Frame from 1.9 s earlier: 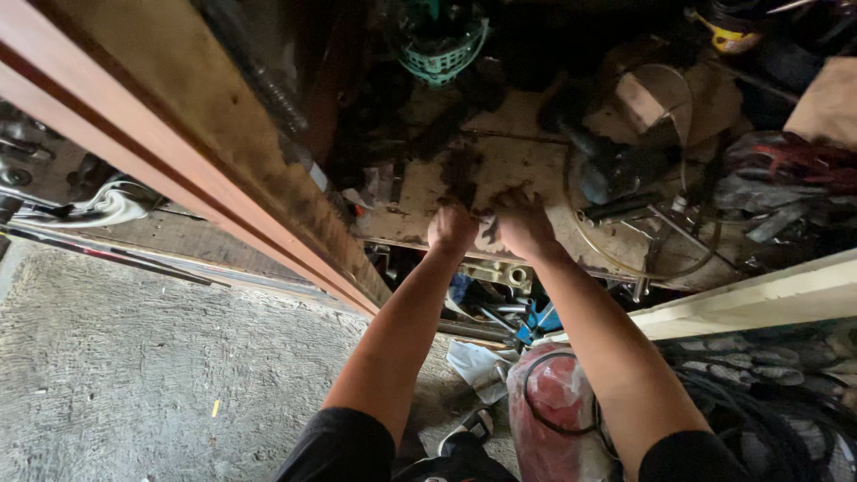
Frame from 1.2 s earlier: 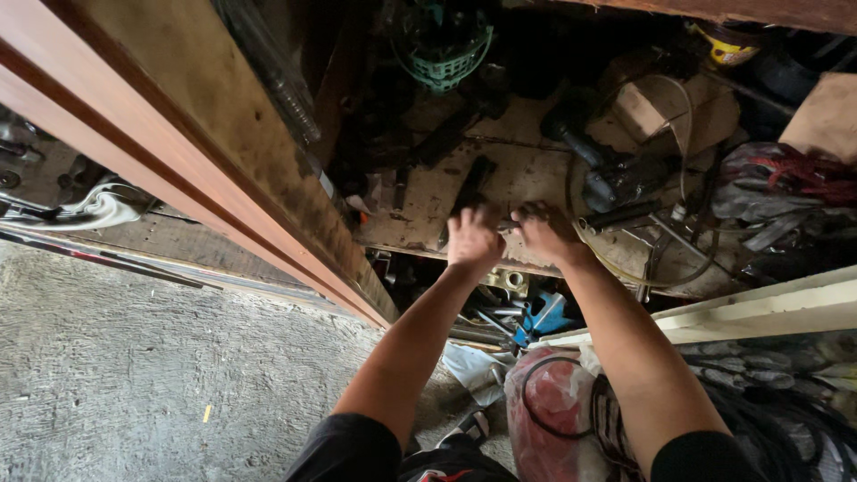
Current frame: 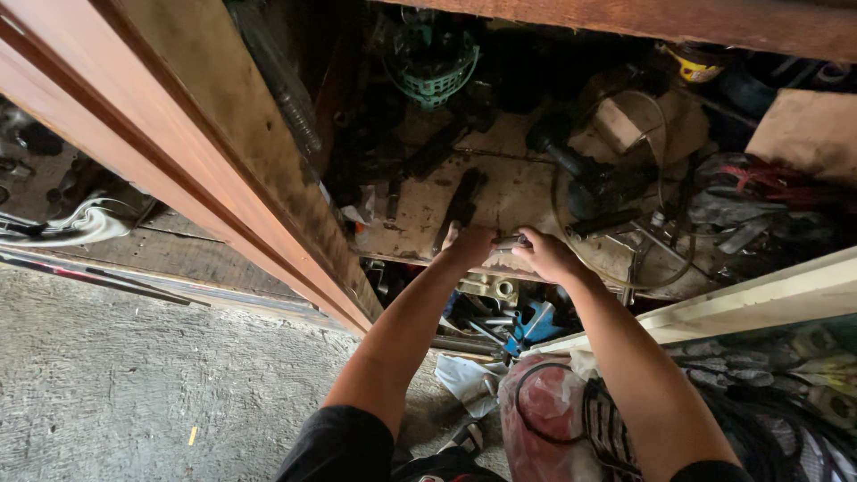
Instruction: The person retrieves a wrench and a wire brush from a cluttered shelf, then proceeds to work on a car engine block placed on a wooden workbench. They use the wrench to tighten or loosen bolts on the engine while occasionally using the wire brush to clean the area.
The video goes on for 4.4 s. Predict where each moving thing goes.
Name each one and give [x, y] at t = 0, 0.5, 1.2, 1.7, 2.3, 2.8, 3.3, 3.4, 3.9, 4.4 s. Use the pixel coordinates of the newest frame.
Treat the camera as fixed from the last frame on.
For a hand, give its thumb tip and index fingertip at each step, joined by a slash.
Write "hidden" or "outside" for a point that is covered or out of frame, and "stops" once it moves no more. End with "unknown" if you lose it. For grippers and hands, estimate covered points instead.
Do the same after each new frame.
dark open-end wrench: hidden [467, 286] [345, 403] [214, 406] [58, 353] outside outside outside [89, 243] [83, 226]
silver combination wrench: [514, 241] [527, 288] [422, 375] [281, 364] [119, 307] [36, 268] outside [8, 231] [116, 229] [148, 228]
left hand: [496, 247]/[493, 242] [468, 294]/[472, 292] [356, 392]/[361, 378] [248, 389]/[254, 374] [109, 347]/[118, 332] [41, 285]/[55, 273] [19, 249]/[36, 241] [31, 245]/[48, 236] [133, 251]/[143, 239] [147, 228]/[151, 220]
right hand: [513, 250]/[519, 231] [528, 296]/[524, 297] [436, 387]/[430, 376] [311, 360]/[310, 360] [156, 310]/[151, 309] [82, 273]/[81, 270] [52, 250]/[56, 249] [62, 247]/[66, 245] [150, 250]/[160, 243] [170, 245]/[188, 233]

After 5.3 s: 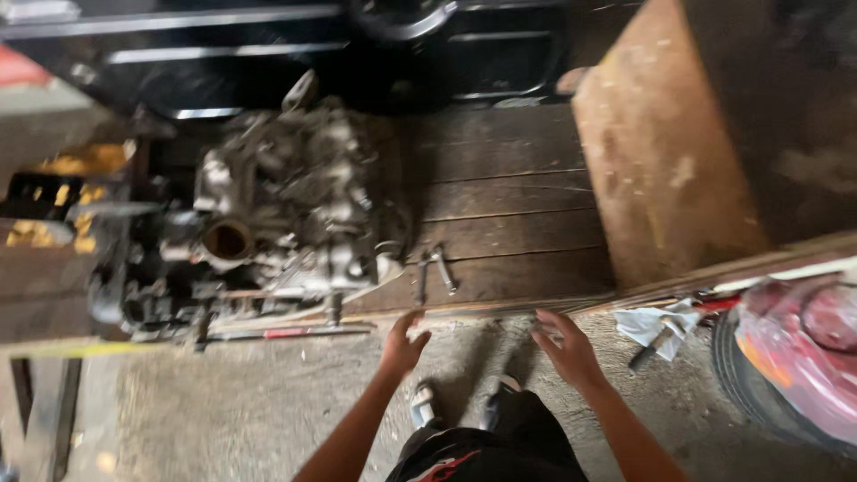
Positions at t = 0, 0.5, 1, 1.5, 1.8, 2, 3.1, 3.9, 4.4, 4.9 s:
large wire brush: hidden hidden [755, 174] [755, 174] [755, 174] [760, 174] [731, 235] [674, 358] [596, 350] [552, 306]
small thin brush: hidden hidden hidden [813, 168] hidden hidden outside [794, 335] [678, 326] [623, 281]
left hand: [430, 334]/[420, 311] [588, 311]/[586, 297] [697, 313]/[695, 297] [803, 291]/[781, 269] [801, 227]/[770, 201] [804, 195]/[778, 180] [767, 251]/[750, 247] [721, 387]/[689, 369] [633, 375]/[609, 360] [581, 324]/[561, 314]
right hand: [535, 334]/[538, 310] [715, 345]/[726, 324] [793, 306]/[803, 285] [813, 259]/[814, 245] [821, 213]/[818, 196] [816, 196]/[813, 178] outside/[856, 228] [784, 356]/[763, 325] [667, 337]/[650, 321] [613, 293]/[600, 280]

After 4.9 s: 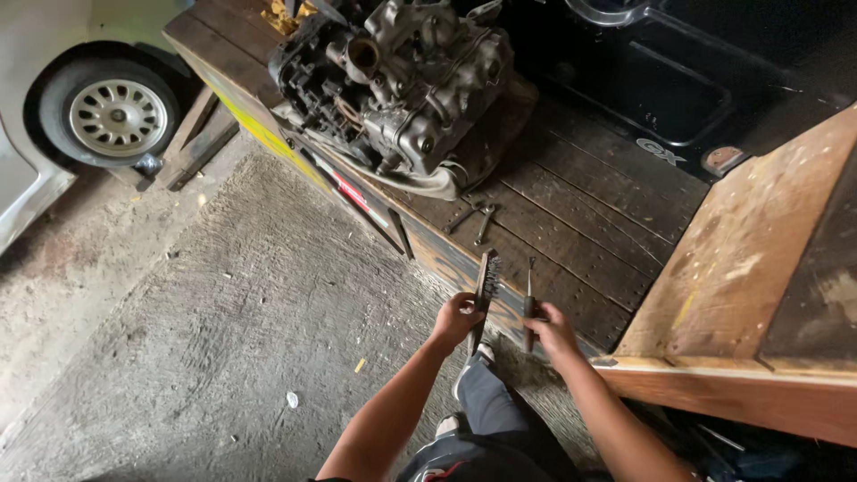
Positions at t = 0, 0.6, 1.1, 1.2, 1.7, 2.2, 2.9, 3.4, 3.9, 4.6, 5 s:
dark open-end wrench: [462, 217] [462, 217] [462, 217] [462, 217] [462, 217] [462, 217] [462, 220] [460, 224] [462, 231] [458, 206] [485, 221]
silver combination wrench: [485, 224] [485, 224] [485, 224] [485, 224] [485, 224] [485, 224] [483, 228] [477, 220] [481, 233] [469, 213] [469, 210]
large wire brush: [482, 299] [497, 261] [497, 244] [499, 242] [502, 243] [507, 215] stops
small thin brush: [529, 305] [537, 259] [529, 241] [526, 241] [529, 236] [521, 213] stops
left hand: [480, 316]/[475, 299] [498, 276]/[498, 263] [494, 265]/[491, 255] [488, 259]/[492, 254] [499, 260]/[490, 234] [452, 245]/[453, 226] [457, 239]/[459, 224] [457, 233]/[461, 223] [457, 232]/[467, 221] [446, 212]/[452, 202] [433, 198]/[435, 184]
right hand: [525, 319]/[527, 306] [525, 283]/[532, 275] [517, 271]/[535, 262] [516, 270]/[534, 262] [521, 274]/[539, 264] [512, 266]/[523, 258] [479, 251]/[489, 255] [473, 248]/[475, 258] [478, 256]/[482, 258] [475, 242]/[474, 242] [473, 240]/[473, 235]

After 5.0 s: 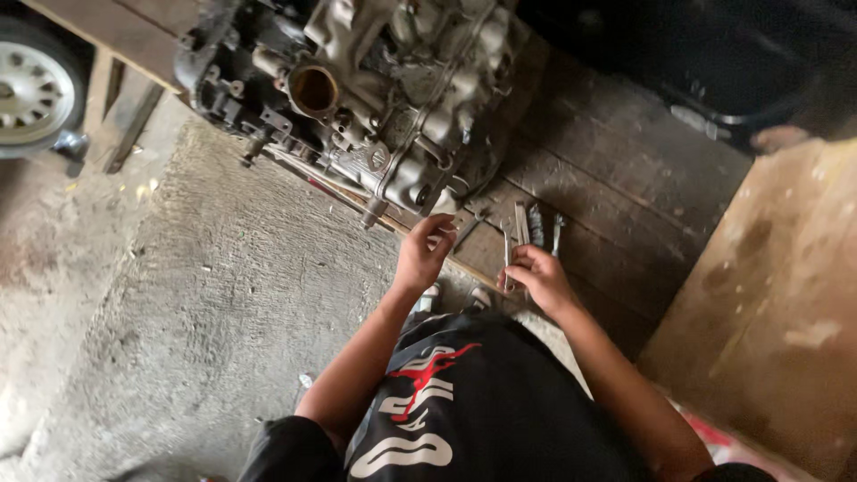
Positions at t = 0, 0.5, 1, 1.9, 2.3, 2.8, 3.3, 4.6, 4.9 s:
silver combination wrench: [508, 254] [538, 209] [527, 182] [498, 170] [502, 172] [500, 167] [499, 162] [494, 104] [497, 114]
left hand: [453, 235]/[451, 216] [463, 213]/[447, 194] [478, 215]/[447, 172] [477, 204]/[437, 164] stops
right hand: [509, 268]/[506, 260] [531, 223]/[527, 215] [521, 198]/[520, 201] [504, 197]/[500, 201] [496, 190]/[494, 201] [501, 190]/[498, 195] [504, 185]/[504, 188] [502, 153]/[514, 137] [508, 161]/[518, 147]

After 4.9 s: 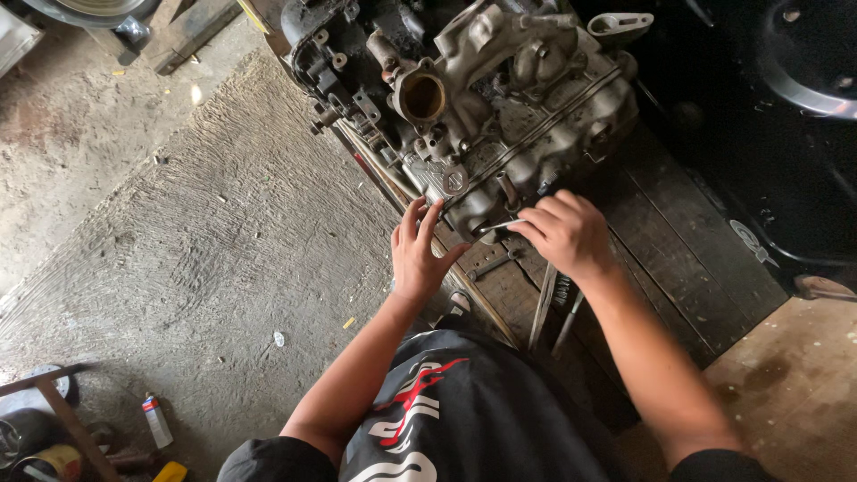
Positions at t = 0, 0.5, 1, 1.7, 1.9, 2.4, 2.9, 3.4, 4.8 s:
silver combination wrench: [506, 225] [513, 241] [490, 241] [499, 222] [502, 221] [498, 214] [512, 212] [492, 236] [484, 242]
right hand: [510, 225]/[524, 216] [523, 249]/[517, 244] [494, 249]/[490, 246] [508, 230]/[505, 227] [516, 223]/[517, 217] [509, 207]/[517, 201] [531, 209]/[539, 202] [499, 249]/[493, 242] [486, 248]/[479, 247]

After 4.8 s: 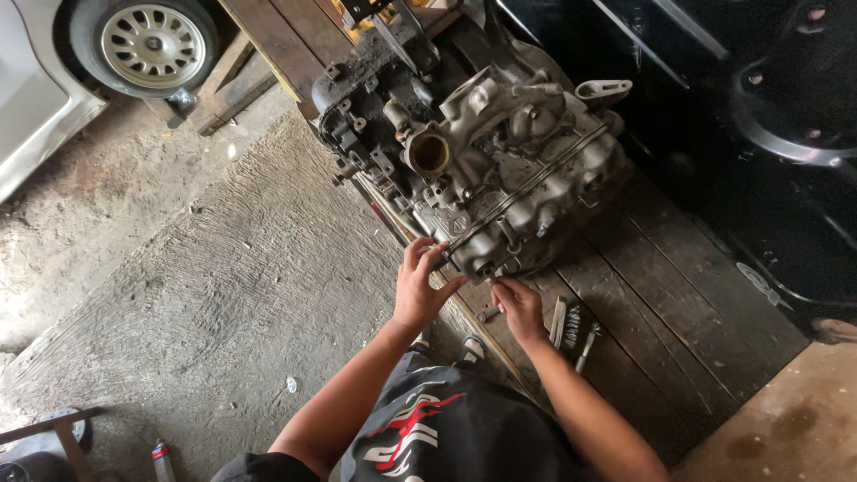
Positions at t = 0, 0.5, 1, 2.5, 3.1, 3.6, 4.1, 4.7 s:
silver combination wrench: [493, 281] [499, 271] [507, 270] [508, 259] [505, 279] [507, 271] [507, 270] [504, 257]
right hand: [495, 287]/[489, 285] [512, 274]/[509, 266] [513, 278]/[510, 271] [524, 253]/[530, 255] [512, 289]/[507, 285] [513, 283]/[508, 278] [512, 278]/[512, 273] [521, 254]/[524, 251]

